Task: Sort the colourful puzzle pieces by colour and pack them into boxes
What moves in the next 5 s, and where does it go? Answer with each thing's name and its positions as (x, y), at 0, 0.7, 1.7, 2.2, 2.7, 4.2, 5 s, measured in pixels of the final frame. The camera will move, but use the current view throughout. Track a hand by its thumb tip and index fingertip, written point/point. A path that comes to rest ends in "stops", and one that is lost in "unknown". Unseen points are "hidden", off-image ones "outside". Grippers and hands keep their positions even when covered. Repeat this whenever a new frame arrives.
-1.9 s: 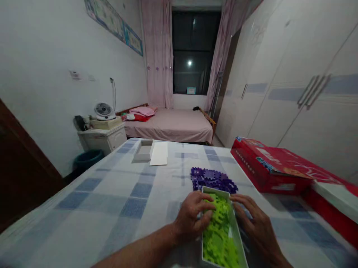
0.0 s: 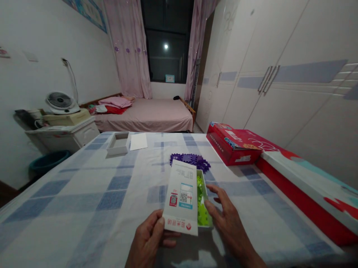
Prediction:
white box of green puzzle pieces: (204, 203) (190, 216) (268, 189) (259, 191) (241, 181) stops
white card with QR code: (182, 197) (193, 203) (277, 175) (264, 174) (249, 175) stops
white box with grey interior: (119, 144) (119, 144) (119, 144) (119, 144) (119, 144) (161, 191) (162, 192)
bunch of purple puzzle pieces: (191, 162) (191, 162) (191, 162) (191, 162) (191, 162) (186, 163) (179, 162)
left hand: (170, 215)/(172, 214) (172, 201)/(170, 190) (267, 183)/(267, 182) (248, 184)/(250, 190) (158, 152)/(159, 148) (156, 161)/(159, 163) (153, 158)/(160, 163)
right hand: (209, 198)/(207, 187) (201, 202)/(206, 182) unknown

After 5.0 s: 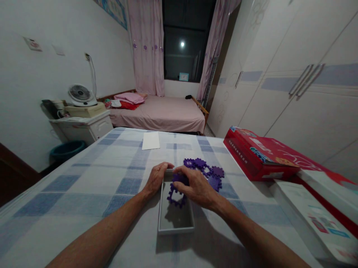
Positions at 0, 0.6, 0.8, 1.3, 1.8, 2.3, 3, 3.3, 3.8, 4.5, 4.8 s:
bunch of purple puzzle pieces: (201, 175) (197, 188) (197, 189) (203, 190) (199, 191) (199, 193) (202, 186) (189, 186) (175, 204) stops
left hand: (168, 164)/(174, 169) (168, 161)/(175, 169) (168, 161)/(175, 170) (166, 160)/(174, 169) (166, 160)/(175, 169) (177, 181)/(183, 182) (168, 168)/(176, 171) stops
right hand: (177, 183)/(174, 173) (191, 172)/(192, 163) (197, 170)/(198, 168) (180, 174)/(183, 173) (186, 168)/(188, 160) (196, 186)/(194, 181) (206, 172)/(200, 157) (192, 186)/(184, 165) (202, 207)/(195, 188) (203, 196)/(203, 194) (196, 183)/(195, 170)

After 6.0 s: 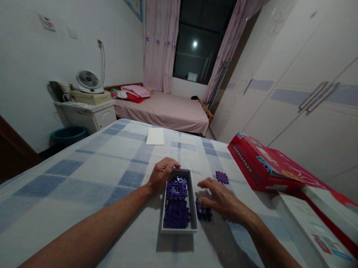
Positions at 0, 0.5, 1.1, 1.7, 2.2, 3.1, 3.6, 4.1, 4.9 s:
white box with grey interior: (180, 202) (181, 201) (181, 201) (182, 202) (180, 202) (182, 202) (182, 202) (181, 201) (191, 175)
bunch of purple puzzle pieces: (177, 204) (177, 204) (177, 204) (177, 204) (180, 202) (183, 200) stops
left hand: (173, 163)/(180, 169) (177, 169)/(184, 176) (175, 167)/(182, 173) (174, 167)/(180, 173) (171, 162)/(177, 166) (170, 161)/(177, 167) (170, 162)/(177, 167) (170, 162)/(176, 167) (165, 152)/(168, 150)
right hand: (202, 198)/(198, 187) (211, 198)/(205, 181) (213, 192)/(211, 182) (224, 195)/(226, 189) (201, 199)/(200, 200) (229, 214)/(225, 204) (219, 179)/(221, 172) (184, 191)/(182, 174) (216, 190)/(213, 186)

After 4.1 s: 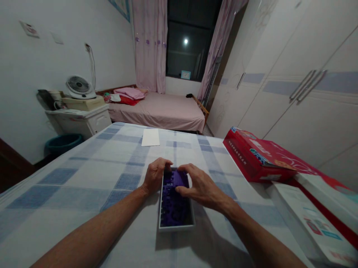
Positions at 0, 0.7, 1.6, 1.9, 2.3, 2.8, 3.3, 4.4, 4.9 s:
white box with grey interior: (176, 199) (185, 173) (185, 173) (185, 173) (185, 173) (185, 173) (185, 173) (185, 173) (196, 215)
white card with light bulb picture: (151, 137) (151, 137) (152, 134) (151, 134) (149, 133) (147, 132) hidden (194, 217) (206, 213)
left hand: (165, 162)/(172, 166) (160, 153)/(163, 150) (159, 138)/(151, 140) (163, 140)/(153, 141) (161, 138)/(150, 139) (160, 137)/(154, 139) unknown
right hand: (180, 190)/(177, 173) (213, 186)/(209, 182) (214, 191)/(208, 187) (213, 192)/(207, 187) (209, 191)/(203, 186) unknown

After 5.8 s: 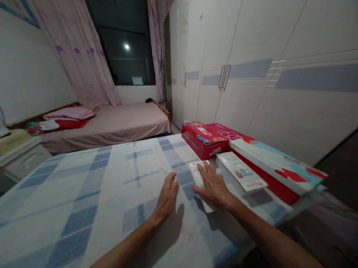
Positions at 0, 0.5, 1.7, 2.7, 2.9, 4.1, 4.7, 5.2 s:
white box with grey interior: (204, 189) (218, 183) (213, 180) stops
white card with light bulb picture: (206, 184) (221, 178) (222, 174) stops
left hand: (177, 180)/(177, 173) (169, 180)/(171, 174) (170, 182)/(173, 176) (173, 183)/(175, 174) stops
right hand: (195, 186)/(198, 165) (213, 179)/(209, 163) (202, 172)/(197, 160) (170, 179)/(164, 176) (171, 180)/(164, 177) (171, 180)/(164, 178) (215, 180)/(218, 165) (221, 187)/(232, 174)

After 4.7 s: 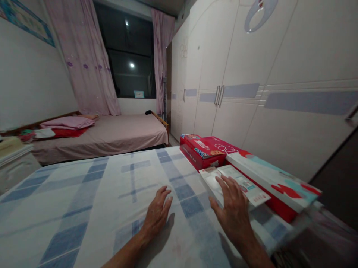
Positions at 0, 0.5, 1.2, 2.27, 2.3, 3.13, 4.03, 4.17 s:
white box with grey interior: (219, 193) (219, 193) (214, 192) (182, 197) (181, 197) (157, 200) (58, 233) (25, 247)
white card with light bulb picture: (220, 187) (220, 187) (217, 187) (183, 180) (181, 181) (149, 181) (127, 183) (131, 185)
bunch of purple puzzle pieces: hidden hidden hidden (182, 194) (180, 194) (157, 199) (71, 219) (52, 227)
left hand: (170, 197)/(173, 192) (170, 198)/(173, 194) (171, 199)/(174, 196) (174, 195)/(171, 201) (174, 197)/(170, 202) (150, 197)/(146, 206) (42, 224)/(69, 218) (20, 230)/(41, 230)
right hand: (213, 195)/(215, 178) (220, 203)/(229, 188) (216, 200)/(224, 188) (188, 192)/(192, 177) (187, 193)/(191, 178) (162, 191)/(164, 182) (141, 193)/(142, 193) (143, 194)/(143, 197)

